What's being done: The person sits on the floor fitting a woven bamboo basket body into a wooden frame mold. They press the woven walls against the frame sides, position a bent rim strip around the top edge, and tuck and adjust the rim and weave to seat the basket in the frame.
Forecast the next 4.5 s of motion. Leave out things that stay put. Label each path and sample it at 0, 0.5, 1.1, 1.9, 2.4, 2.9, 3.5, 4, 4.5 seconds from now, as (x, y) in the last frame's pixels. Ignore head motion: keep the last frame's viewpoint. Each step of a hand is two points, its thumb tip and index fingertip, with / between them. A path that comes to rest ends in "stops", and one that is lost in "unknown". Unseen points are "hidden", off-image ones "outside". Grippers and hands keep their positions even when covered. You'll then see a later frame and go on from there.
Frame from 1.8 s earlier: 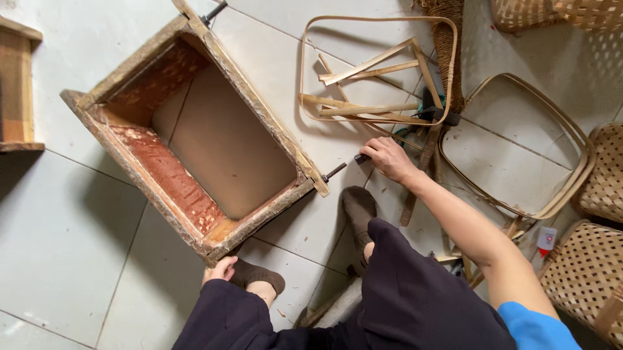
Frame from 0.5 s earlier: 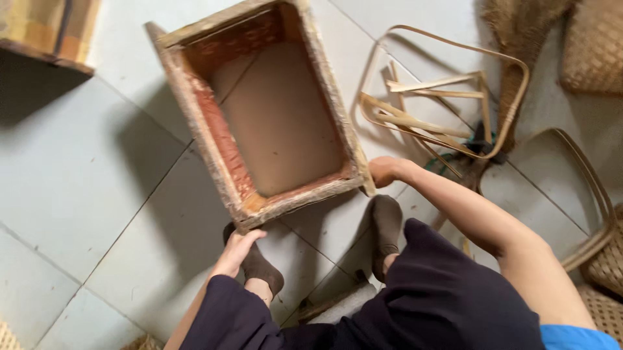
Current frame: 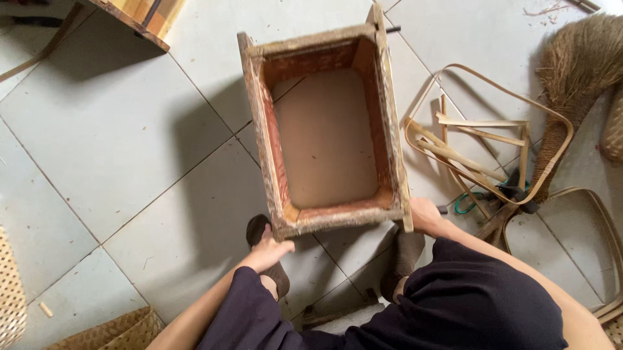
wooden box frame mold: (326, 131) (327, 167) (309, 186) (326, 185) (334, 181) (346, 177) (334, 183) (322, 187) (301, 178)
black tubular socket wrench: (440, 210) (433, 154) (423, 64) hidden hidden (415, 63) (417, 69) (418, 73) (435, 211)
left hand: (294, 248)/(278, 227) (287, 285)/(287, 258) (245, 96)/(245, 105) (252, 85)/(244, 84) unknown
right hand: (404, 215)/(408, 212) (399, 244)/(398, 244) (397, 68)/(387, 50) unknown

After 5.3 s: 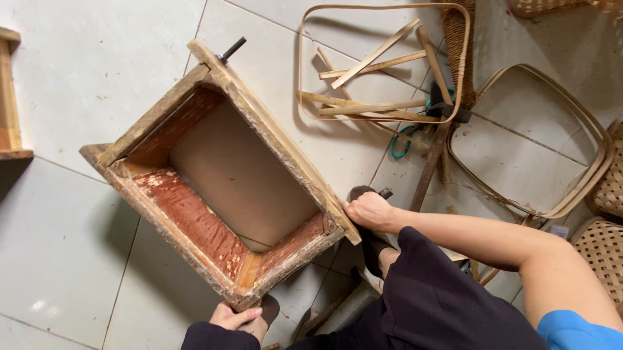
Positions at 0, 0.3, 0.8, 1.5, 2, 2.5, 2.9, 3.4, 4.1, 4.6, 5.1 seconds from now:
wooden box frame mold: (224, 180) (239, 184) (252, 163) (216, 168) (202, 169) (182, 203) (186, 172) (145, 216) (145, 212) (147, 244) (147, 244)
black tubular socket wrench: (383, 195) (356, 197) (386, 182) (378, 171) hidden hidden hidden hidden hidden hidden (352, 229)
reddish bamboo rim hoop: hidden hidden hidden hidden hidden hidden hidden hidden outside outside (61, 341)
reddish bamboo rim hoop: hidden hidden hidden hidden hidden hidden hidden hidden outside outside (93, 327)
left hand: (256, 311)/(257, 299) (231, 279)/(221, 262) (133, 139)/(113, 133) (158, 255)/(151, 254) (186, 255)/(132, 253) (192, 287)/(155, 293) outside outside outside (131, 326)/(99, 330) (146, 310)/(130, 306)
right hand: (354, 212)/(349, 203) (368, 199)/(363, 192) (371, 164)/(368, 159) (371, 159)/(371, 134) (349, 169)/(352, 134) (294, 176)/(269, 169) (276, 168)/(255, 160) (250, 160)/(228, 156) (254, 158)/(231, 150) (316, 121)/(295, 97) (335, 79)/(321, 48)

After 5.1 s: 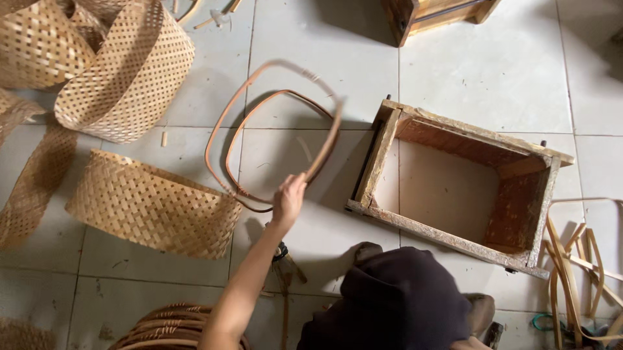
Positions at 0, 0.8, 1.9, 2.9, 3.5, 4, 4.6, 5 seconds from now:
reddish bamboo rim hoop: (273, 131) (460, 191) (438, 193) (443, 210) (444, 211) (445, 216) (443, 220) (433, 222)
reddish bamboo rim hoop: (280, 148) (278, 161) stops
left hand: (307, 183)/(308, 171) (388, 231)/(385, 221) (379, 244)/(365, 225) (371, 249)/(368, 237) (385, 262)/(374, 241) (384, 215)/(379, 207) (383, 174)/(367, 164) (461, 181)/(465, 175)
right hand: (601, 286)/(613, 265) (524, 247)/(556, 232) (497, 270)/(503, 257) (498, 296)/(499, 299) (479, 299)/(491, 291) (482, 176)/(478, 163) (480, 197)/(473, 179) (504, 200)/(506, 179)

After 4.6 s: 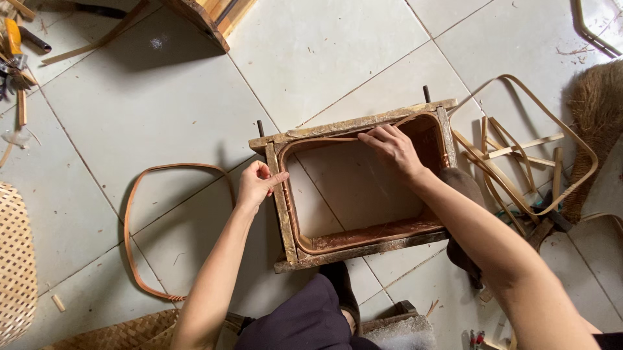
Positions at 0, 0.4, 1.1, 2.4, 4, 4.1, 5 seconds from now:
wooden box frame mold: (362, 185) (362, 185) (362, 185) (362, 185) (362, 185) (362, 185) (368, 135)
left hand: (286, 175)/(266, 176) (356, 135)/(356, 129) (356, 149)/(351, 145) (368, 149)/(359, 118) (347, 237)/(345, 213) (265, 194)/(257, 175) (241, 183)/(236, 171)
right hand: (376, 145)/(360, 133) (399, 133)/(388, 114) (432, 134)/(426, 100) (360, 256)/(359, 245) (414, 238)/(398, 219) (464, 164)/(450, 159) (471, 151)/(473, 131)

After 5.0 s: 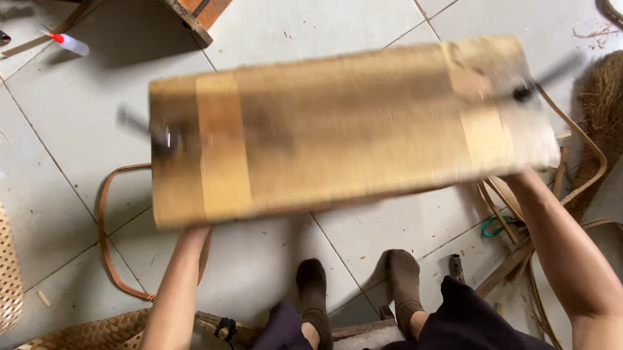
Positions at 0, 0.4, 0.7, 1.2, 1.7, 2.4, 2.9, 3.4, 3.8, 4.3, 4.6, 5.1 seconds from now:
wooden box frame mold: (350, 131) (341, 162) (353, 164) (322, 210) stops
reddish bamboo rim hoop: (154, 231) (154, 231) (150, 223) (140, 145) (371, 158) (338, 156) (336, 169) (330, 174) (330, 182) (326, 197) (329, 207) (331, 194)
left hand: (217, 181)/(210, 168) (236, 188)/(235, 178) (217, 211)/(199, 194) (241, 219)/(228, 213) (269, 221)/(256, 203) (299, 256)/(281, 236) (300, 257)/(279, 242) (299, 256)/(282, 238) (300, 255)/(283, 235) (309, 259)/(285, 245) (309, 270)/(287, 261) (310, 275)/(288, 266)
right hand: (466, 148)/(470, 125) (442, 161)/(440, 143) (451, 157)/(444, 143) (367, 212)/(354, 177) (370, 235)/(355, 217) (360, 228)/(349, 220) (424, 182)/(443, 144) (431, 189)/(439, 154) (422, 227)/(425, 203) (420, 232)/(436, 213) (423, 252)/(434, 236) (465, 189)/(448, 168)

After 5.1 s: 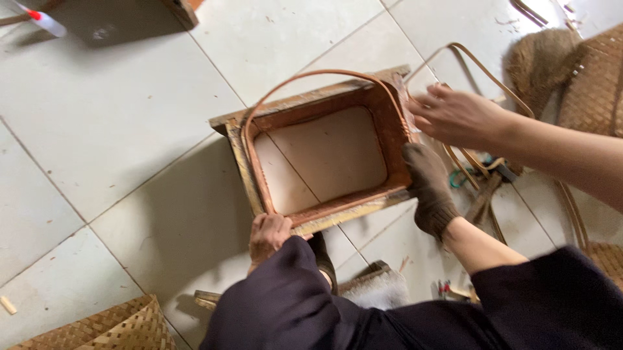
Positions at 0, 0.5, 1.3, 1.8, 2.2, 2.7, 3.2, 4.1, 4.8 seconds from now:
reddish bamboo rim hoop: (326, 146) (328, 151) (329, 153) (329, 159) (324, 161) (325, 161) (324, 157) (332, 158) (328, 160)
left hand: (308, 234)/(286, 228) (292, 226)/(280, 217) (251, 157)/(230, 154) (253, 128)/(256, 116) (316, 123)/(311, 116) (316, 128)/(311, 123) (322, 125)/(315, 117) (345, 117)/(318, 98) (339, 112)/(320, 99)
right hand: (433, 133)/(418, 119) (323, 108)/(303, 94) (327, 125)/(311, 111) (327, 128)/(314, 111) (387, 103)/(383, 75) (392, 111)/(385, 78) (469, 183)/(452, 161) (334, 219)/(325, 215) (328, 217)/(325, 213)

